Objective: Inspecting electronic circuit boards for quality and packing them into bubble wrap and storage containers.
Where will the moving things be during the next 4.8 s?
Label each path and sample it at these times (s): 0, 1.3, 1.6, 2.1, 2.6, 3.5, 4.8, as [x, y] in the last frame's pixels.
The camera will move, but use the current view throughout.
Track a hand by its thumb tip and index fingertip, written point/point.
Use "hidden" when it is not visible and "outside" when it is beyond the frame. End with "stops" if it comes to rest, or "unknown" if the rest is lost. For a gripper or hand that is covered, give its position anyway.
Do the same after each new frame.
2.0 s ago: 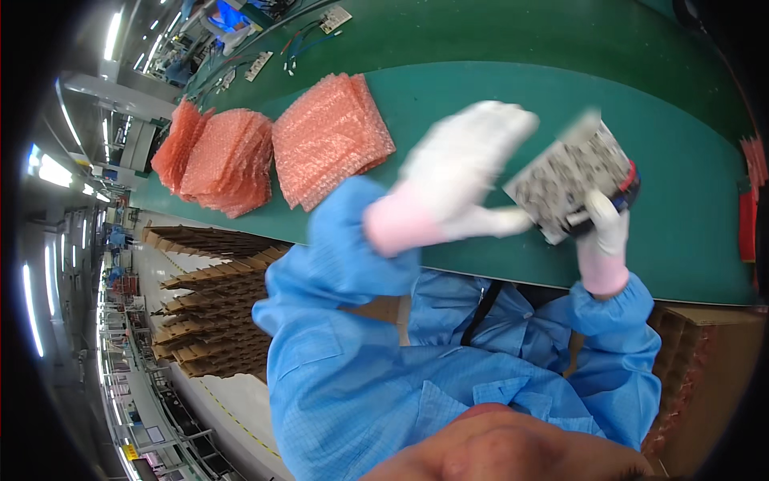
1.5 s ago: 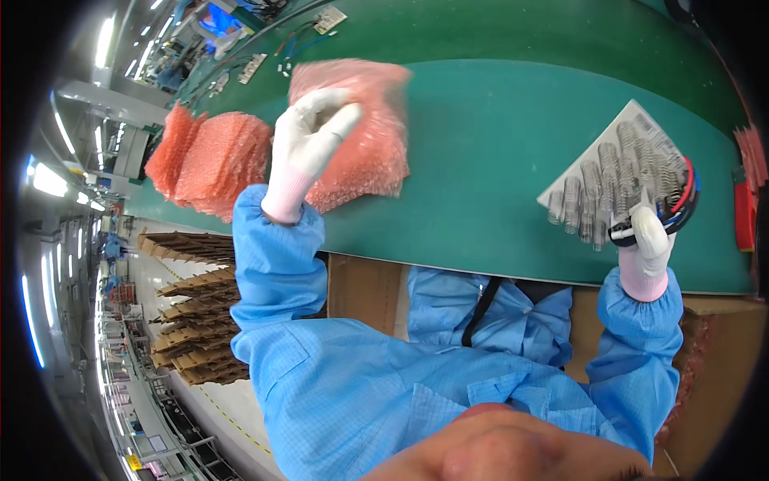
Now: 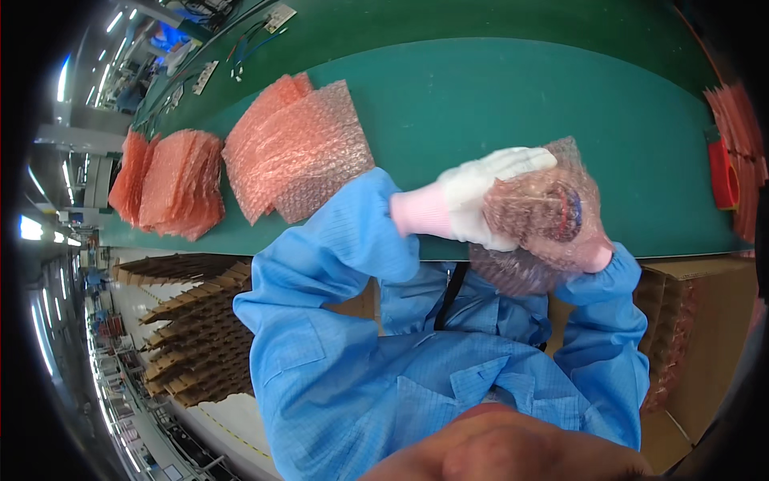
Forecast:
circuit board with springs and wires: [531, 207] [686, 308] [647, 384] hidden hidden hidden hidden
pink bubble wrap bag: [538, 219] [680, 315] [643, 386] hidden hidden hidden hidden
left hand: [519, 254]/[554, 163] [610, 271]/[609, 130] [589, 225]/[613, 149] [578, 178]/[601, 113] [525, 164]/[540, 97] [323, 196]/[317, 151] [311, 31]/[306, 32]
right hand: [538, 228]/[530, 175] [674, 338]/[687, 320] [649, 386]/[662, 386] [647, 364]/[655, 363] [660, 360]/[658, 366] [529, 166]/[524, 166] [536, 236]/[542, 226]

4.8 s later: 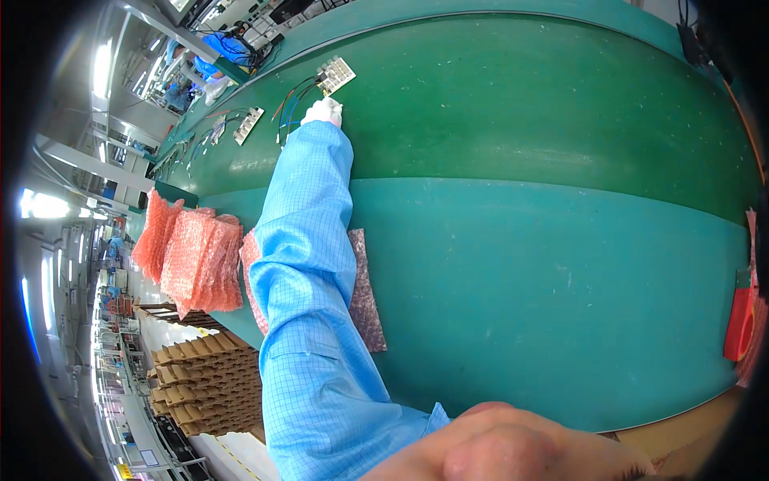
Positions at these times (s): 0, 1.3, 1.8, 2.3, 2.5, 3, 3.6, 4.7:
circuit board with springs and wires: [335, 75] [335, 75] [584, 213] [496, 214] [444, 252] [459, 283] [459, 248] [501, 350]
left hand: [342, 106]/[338, 104] [322, 328]/[307, 284] [313, 292]/[289, 249] [398, 346]/[413, 262] [355, 313]/[455, 293] [402, 365]/[460, 299] [372, 296]/[441, 279] [448, 390]/[491, 366]
right hand: [538, 358]/[548, 347] [543, 381]/[560, 357] [525, 214]/[525, 171] [584, 235]/[557, 239] [533, 308]/[500, 297] [550, 298]/[562, 266] [549, 255]/[538, 217] [486, 394]/[489, 350]

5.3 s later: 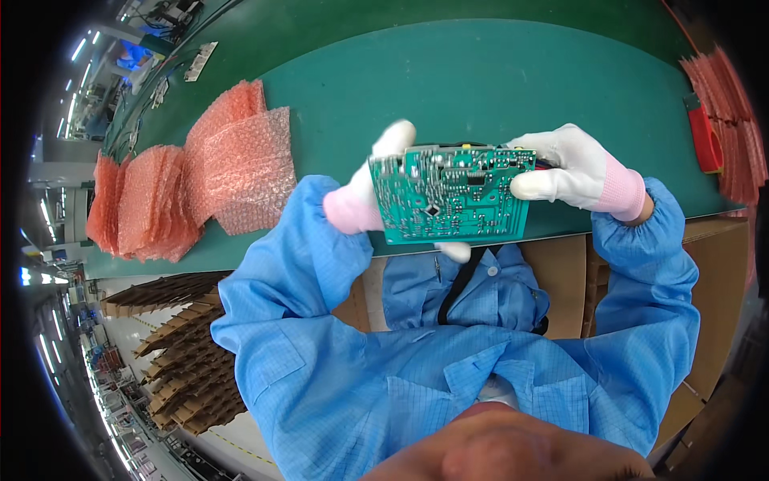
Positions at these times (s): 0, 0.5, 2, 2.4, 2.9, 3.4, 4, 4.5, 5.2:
circuit board with springs and wires: [453, 194] [452, 193] [553, 146] [581, 173] [520, 186] [537, 166] [487, 178] [511, 197] [507, 154]
pink bubble wrap bag: [250, 168] [250, 168] [250, 168] [326, 143] [431, 178] [395, 175] [506, 196] [530, 214] [486, 174]
left hand: [396, 105]/[476, 147] [421, 122]/[496, 162] [322, 191]/[300, 158] [358, 189]/[365, 172] [414, 137]/[427, 128] [309, 76]/[319, 51] [519, 332]/[555, 304] [504, 249]/[520, 144] [477, 183]/[477, 140]
right hand: [511, 185]/[497, 165] [507, 174]/[526, 163] [584, 148]/[572, 128] [603, 190]/[613, 161] [517, 211]/[541, 151] [543, 171]/[556, 140] [503, 204]/[512, 145] [497, 219]/[498, 163] [494, 221]/[565, 130]

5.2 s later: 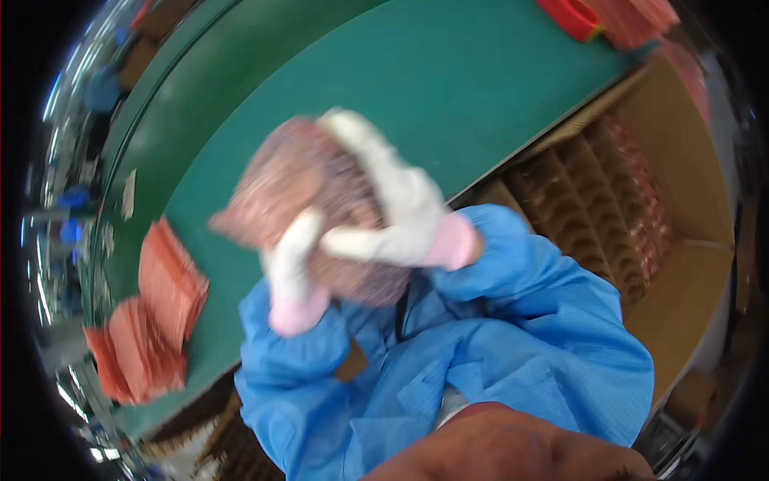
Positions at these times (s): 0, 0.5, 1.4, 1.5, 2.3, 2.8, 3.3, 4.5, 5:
circuit board with springs and wires: [294, 192] [656, 159] hidden hidden hidden hidden hidden hidden hidden
pink bubble wrap bag: [312, 210] [658, 165] [635, 202] hidden hidden hidden hidden hidden hidden
circuit board with springs and wires: [129, 194] [129, 194] [129, 194] [129, 194] [129, 194] [129, 194] [129, 194] [190, 89] [353, 176]
left hand: [306, 223]/[304, 182] [315, 189]/[279, 115] [126, 219]/[115, 212] [130, 219]/[119, 210] [178, 171]/[160, 165] [148, 217]/[132, 217] [121, 214]/[115, 227] unknown
right hand: [334, 246]/[338, 131] [640, 180]/[652, 167] [627, 216]/[634, 210] [622, 211]/[629, 205] [590, 169]/[608, 153] [529, 156]/[542, 132] [547, 168]/[561, 148] [476, 136]/[451, 47] [323, 103]/[330, 101]

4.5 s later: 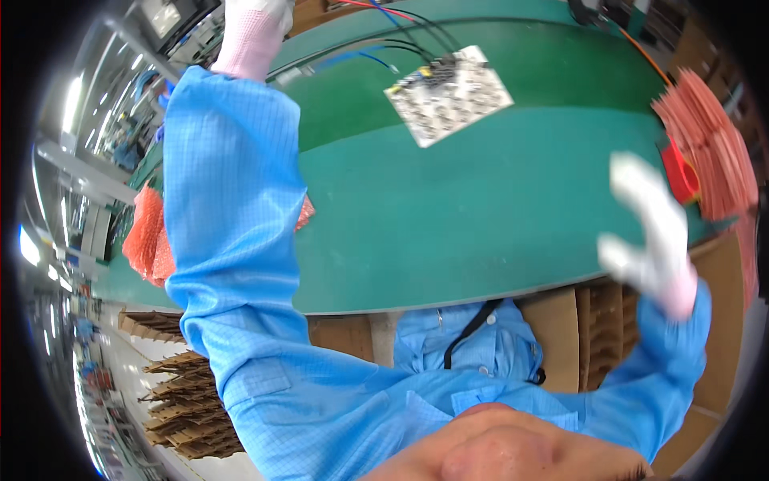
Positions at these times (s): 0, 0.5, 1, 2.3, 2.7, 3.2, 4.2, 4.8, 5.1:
circuit board with springs and wires: [448, 96] [514, 227] [430, 196] [413, 208] [475, 250] [479, 250] [477, 262] [478, 260] [469, 279]
left hand: outside [483, 182]/[511, 102] [453, 249]/[457, 197] [373, 181]/[430, 179] [459, 281]/[480, 218] [442, 296]/[433, 207] [437, 302]/[440, 221] [433, 295]/[439, 220] [401, 223]/[452, 205]
right hand: [600, 248]/[613, 187] [513, 170]/[510, 169] [488, 177]/[474, 159] [476, 233]/[467, 203] [489, 249]/[477, 231] [524, 240]/[508, 234] [514, 250]/[529, 263] [514, 251]/[533, 261] [507, 269]/[525, 268]

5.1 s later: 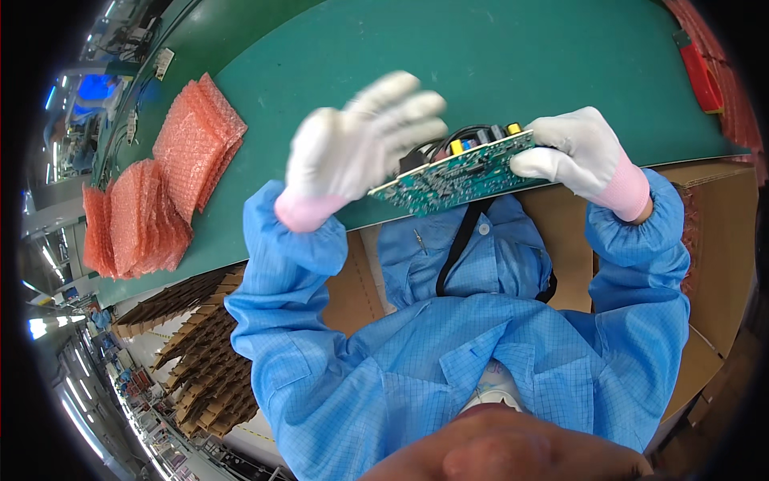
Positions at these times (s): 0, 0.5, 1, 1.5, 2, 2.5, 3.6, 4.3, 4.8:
circuit board with springs and wires: [457, 172] [467, 134] [483, 64] [551, 88] [531, 117] [520, 116] [443, 113] [499, 141] [684, 265]
pink bubble wrap bag: [197, 144] [197, 144] [197, 144] [193, 141] [288, 64] [501, 126] [486, 139] [507, 158] [679, 269]
left hand: [330, 116]/[416, 75] [450, 206]/[443, 90] [484, 136]/[483, 45] [194, 140]/[173, 139] [300, 88]/[303, 74] [494, 269]/[499, 254] [465, 140]/[457, 99] [509, 176]/[487, 99] [522, 163]/[533, 110]
right hand: [513, 163]/[535, 160] [511, 140]/[508, 78] [501, 90]/[477, 56] [586, 97]/[558, 62] [552, 148]/[541, 106] [490, 159]/[493, 111] [623, 146]/[641, 98] [499, 211]/[525, 138] [683, 269]/[697, 270]

